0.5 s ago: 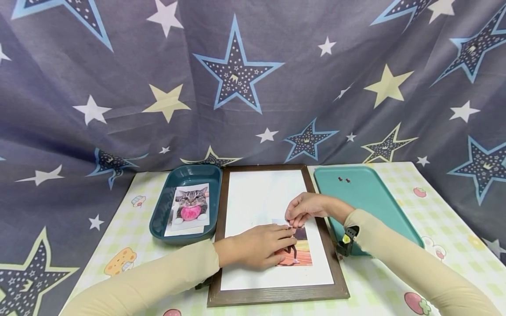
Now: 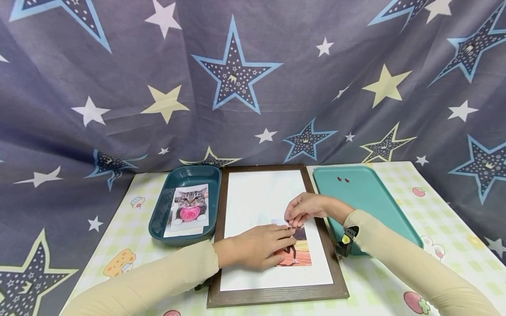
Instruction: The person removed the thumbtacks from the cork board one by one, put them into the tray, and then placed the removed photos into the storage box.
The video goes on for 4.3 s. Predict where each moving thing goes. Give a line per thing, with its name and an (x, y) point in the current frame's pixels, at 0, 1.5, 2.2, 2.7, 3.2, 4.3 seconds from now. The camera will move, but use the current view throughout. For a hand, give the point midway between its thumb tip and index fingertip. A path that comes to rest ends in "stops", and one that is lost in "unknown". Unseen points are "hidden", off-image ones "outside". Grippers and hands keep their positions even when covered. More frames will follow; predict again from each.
red thumbtack: (289, 220) (288, 221) (288, 220) (288, 220) (288, 219) (300, 201)
right hand: (281, 219) (280, 218) (281, 218) (281, 216) (281, 215) (294, 200)

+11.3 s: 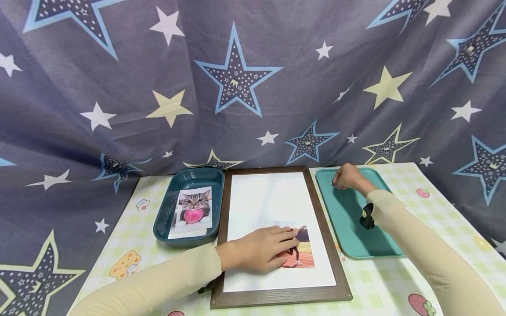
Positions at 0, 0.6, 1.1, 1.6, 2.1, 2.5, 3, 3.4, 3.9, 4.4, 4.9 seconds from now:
right hand: (329, 186) (328, 186) (326, 185) (323, 179) (306, 181) (291, 195) (289, 209) (288, 211) (288, 212) stops

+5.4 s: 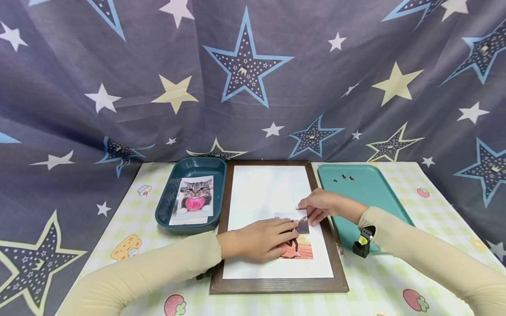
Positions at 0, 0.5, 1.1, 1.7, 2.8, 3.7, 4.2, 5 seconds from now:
photo of a runner: (293, 235) (293, 235) (294, 235) (294, 234) (289, 228) (277, 200) (271, 185) (266, 170)
left hand: (286, 241) (286, 241) (286, 241) (287, 239) (260, 195) (197, 155) (173, 159) (164, 175)
right hand: (293, 211) (293, 214) (296, 221) (298, 219) (290, 207) (281, 181) (276, 170) (272, 159)

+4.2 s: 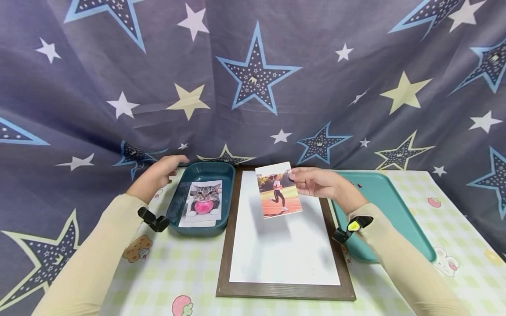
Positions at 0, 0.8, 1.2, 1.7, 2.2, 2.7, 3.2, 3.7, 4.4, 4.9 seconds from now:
photo of a runner: (278, 190) (274, 175) (269, 171) (255, 168) (240, 168) (229, 172) (222, 179) (218, 185) (216, 188) (214, 190)
left hand: (184, 163) (175, 178) stops
right hand: (284, 175) (280, 164) (273, 161) (259, 158) (246, 157) (234, 161) (224, 167) (219, 172) (218, 175) (216, 175)

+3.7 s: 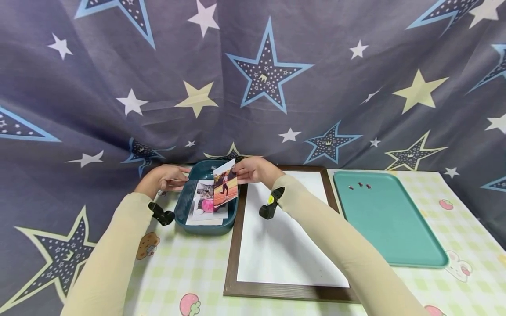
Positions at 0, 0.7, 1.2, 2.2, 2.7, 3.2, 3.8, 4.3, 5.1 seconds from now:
photo of a runner: (225, 183) (223, 186) (221, 188) (218, 190) (218, 191) stops

